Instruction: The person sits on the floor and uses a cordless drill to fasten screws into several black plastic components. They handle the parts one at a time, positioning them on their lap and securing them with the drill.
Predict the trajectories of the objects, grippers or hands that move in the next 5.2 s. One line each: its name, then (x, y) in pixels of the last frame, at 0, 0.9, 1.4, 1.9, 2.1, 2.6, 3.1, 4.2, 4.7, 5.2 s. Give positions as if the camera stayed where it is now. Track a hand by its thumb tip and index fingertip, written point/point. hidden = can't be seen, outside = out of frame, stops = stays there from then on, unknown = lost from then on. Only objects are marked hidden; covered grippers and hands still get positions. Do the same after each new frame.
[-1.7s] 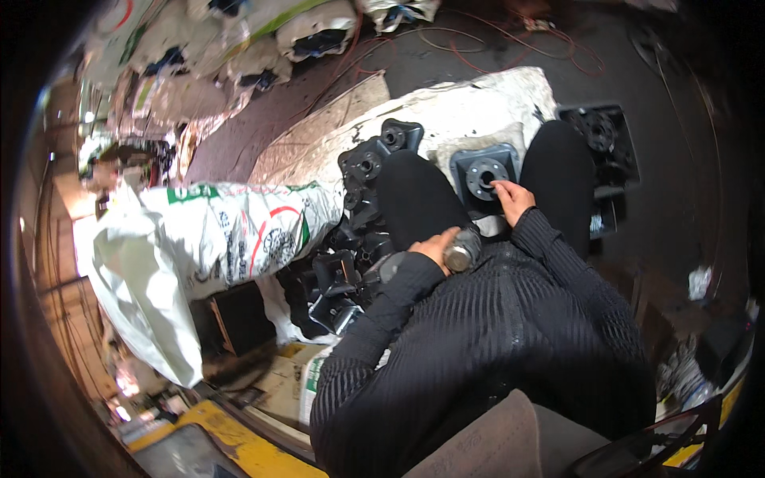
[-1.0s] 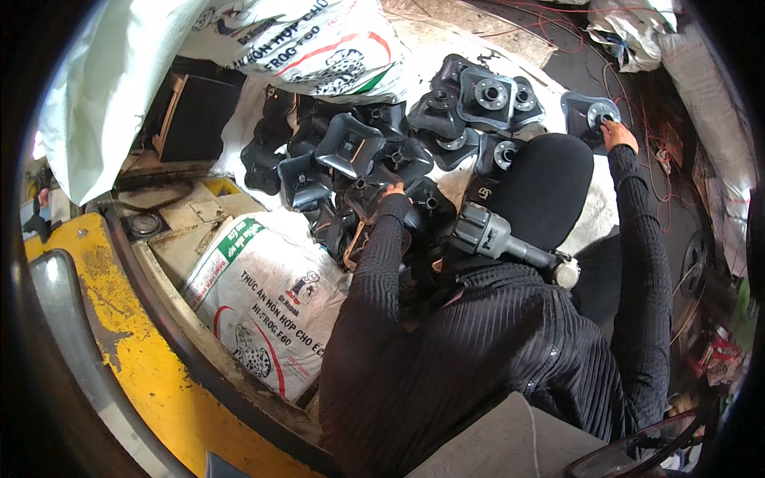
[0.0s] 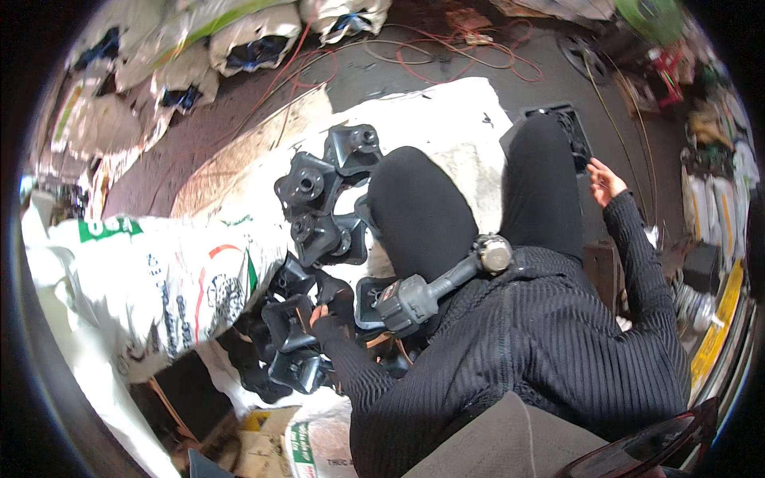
grey cordless drill: (433, 290) (433, 290) (433, 290) (440, 267) (435, 262) (418, 244) (432, 227) (414, 245) (397, 196) (394, 188)
black square plastic base: (336, 299) (468, 172) (475, 175) (455, 176) (454, 175) (469, 166) (469, 166) (469, 166) (444, 178) (462, 169)
black round flange with holes: hidden (551, 123) (538, 129) (457, 181) (457, 181) (477, 172) (477, 172) hidden (444, 185) (455, 182)
left hand: (326, 305)/(324, 304) (457, 189)/(449, 180) (429, 225)/(422, 217) (449, 283)/(449, 245) (455, 273)/(451, 233) (474, 269)/(446, 207) (489, 249)/(472, 199) (454, 268)/(437, 242) (434, 215)/(410, 187) (441, 202)/(418, 175)
right hand: (597, 169)/(591, 158) (543, 131)/(546, 131) (559, 124)/(553, 123) (466, 162)/(467, 158) (468, 162)/(474, 159) (513, 168)/(495, 160) (516, 188)/(504, 187) (487, 167)/(465, 180) (459, 182)/(457, 192) (472, 173)/(472, 178)

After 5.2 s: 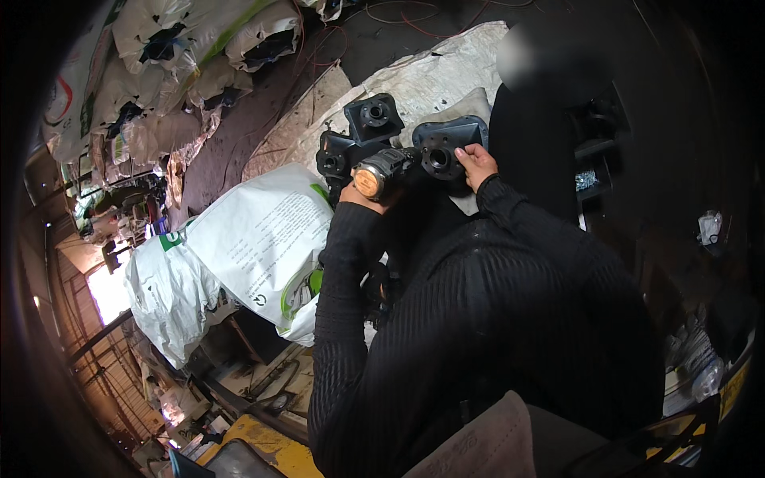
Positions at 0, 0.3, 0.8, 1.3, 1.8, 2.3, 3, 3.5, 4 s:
grey cordless drill: (382, 171) (376, 162) (382, 159) (398, 160) (376, 163) (415, 226) (394, 227) (403, 230) (393, 196)
few silver screws: hidden hidden hidden hidden hidden (479, 195) (466, 197) (462, 201) hidden
left hand: (401, 193)/(387, 166) (394, 186)/(380, 160) (395, 186)/(382, 159) (404, 182)/(390, 158) (393, 173)/(397, 156) (424, 249)/(422, 217) (408, 247)/(407, 217) (408, 239)/(407, 219) (407, 215)/(396, 194)
right hand: (456, 149)/(459, 153) (453, 146)/(457, 151) (455, 153)/(463, 156) (460, 157)/(467, 162) (463, 155)/(468, 159) (486, 160)/(460, 168) (464, 176)/(455, 180) (455, 182)/(454, 189) (464, 170)/(465, 182)

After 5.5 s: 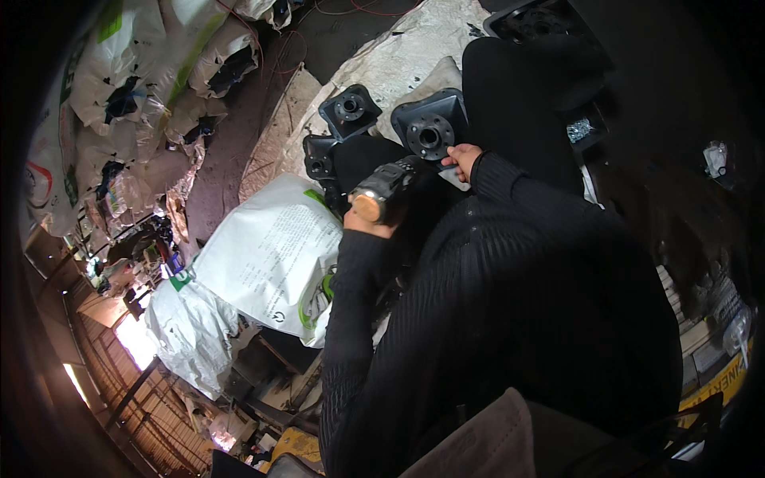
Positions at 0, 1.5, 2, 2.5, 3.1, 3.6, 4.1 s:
grey cordless drill: (382, 191) (399, 196) (408, 184) (407, 190) (373, 197) (378, 214) (386, 207)
left hand: (400, 209)/(391, 185) (410, 219)/(399, 190) (410, 206)/(399, 184) (414, 205)/(404, 182) (411, 191)/(421, 174) (410, 211)/(426, 187) (410, 228)/(407, 207)
right hand: (449, 149)/(448, 156) (451, 159)/(448, 161) (437, 158)/(437, 160) (433, 165)/(433, 164) (511, 137)/(496, 136) (564, 126)/(561, 122) (553, 116)/(550, 104)

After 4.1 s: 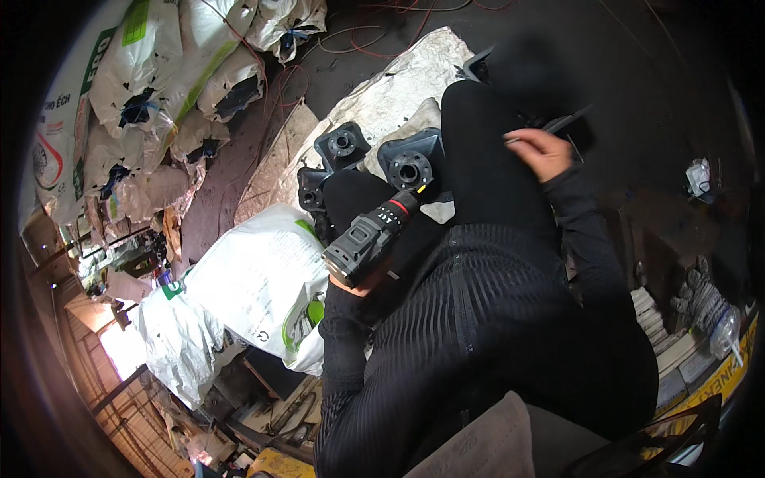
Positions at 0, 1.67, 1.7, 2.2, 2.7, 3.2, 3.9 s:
grey cordless drill: (368, 237) (365, 203) (367, 202) (389, 185) (391, 183) (403, 241) (379, 282)
black square plastic base: (411, 161) (410, 163) (411, 162) (407, 155) (408, 154) (416, 165) (307, 158)
black round flange with holes: (409, 171) (411, 177) (410, 177) (412, 171) (413, 171) (415, 171) (311, 145)
white sack with green print: (263, 281) (263, 281) (263, 281) (263, 281) (263, 281) (263, 281) (268, 295)
left hand: (385, 252)/(383, 233) (370, 225)/(364, 204) (372, 225)/(365, 203) (390, 207)/(378, 175) (391, 205)/(379, 173) (399, 266)/(392, 223) (273, 320)/(254, 337)
right hand: (521, 149)/(519, 138) (431, 223)/(423, 196) (431, 224)/(422, 196) (430, 225)/(422, 194) (432, 226)/(423, 196) (430, 175)/(423, 148) (313, 157)/(295, 152)

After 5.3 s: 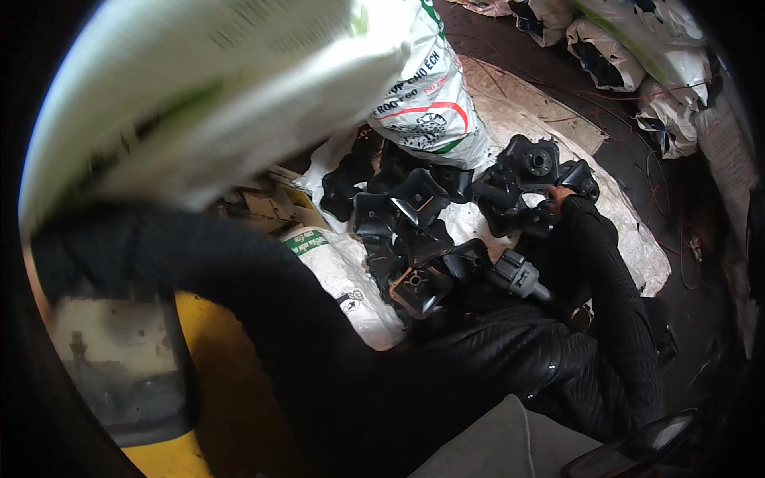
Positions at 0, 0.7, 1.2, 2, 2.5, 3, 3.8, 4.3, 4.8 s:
white sack with green print: (209, 96) (320, 129) (449, 150) (475, 174) (458, 127) (478, 152) stops
black square plastic base: hidden hidden hidden hidden hidden hidden (413, 241) (619, 260) (602, 279)
left hand: (109, 176)/(101, 194) (347, 168)/(330, 169) (369, 147)/(344, 145) (399, 139)/(375, 138) (433, 66)/(434, 68) (378, 129)/(372, 123) (398, 228)/(406, 214) (618, 244)/(614, 239) (592, 282)/(592, 273)
right hand: (551, 209)/(546, 190) (570, 207)/(568, 187) (588, 225)/(590, 213) (588, 226)/(591, 216) (590, 225)/(591, 216) (599, 238)/(606, 220) (609, 412)/(611, 411) (635, 376)/(644, 373) (644, 389)/(650, 387)

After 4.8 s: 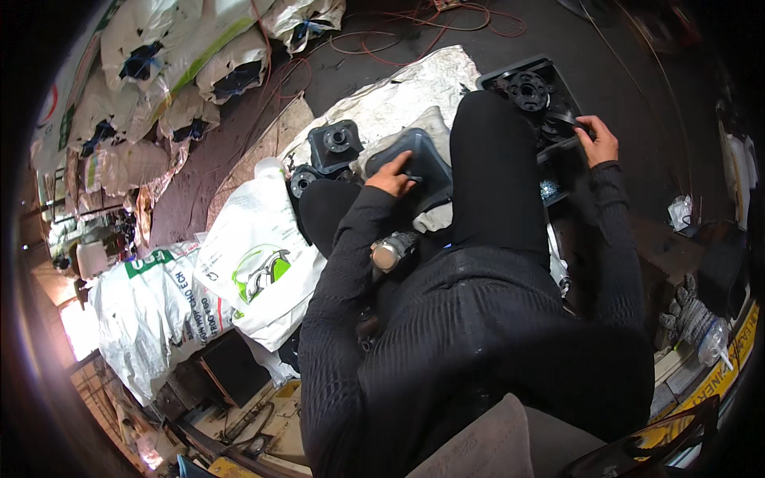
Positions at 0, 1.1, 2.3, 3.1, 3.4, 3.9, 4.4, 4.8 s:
grey cordless drill: (390, 252) (395, 260) (393, 255) (393, 252) (395, 251) (394, 251) (352, 291) (352, 291)
black round flange with holes: (559, 124) (408, 174) stops
handful of silver screws: hidden hidden hidden (544, 180) (556, 182) (552, 183) (565, 178) (457, 219)
left hand: (411, 184)/(401, 181) (370, 262)/(373, 256) (363, 256)/(366, 252) (362, 253)/(365, 249) (362, 251)/(365, 247) (362, 253)/(364, 249) (401, 206)/(401, 194) (446, 223)/(443, 213)
right hand: (575, 130)/(576, 120) (545, 162)/(545, 156) (532, 182)/(541, 181) (546, 177)/(547, 172) (561, 171)/(557, 173) (555, 168)/(550, 170) (566, 154)/(568, 174) (448, 191)/(452, 214)

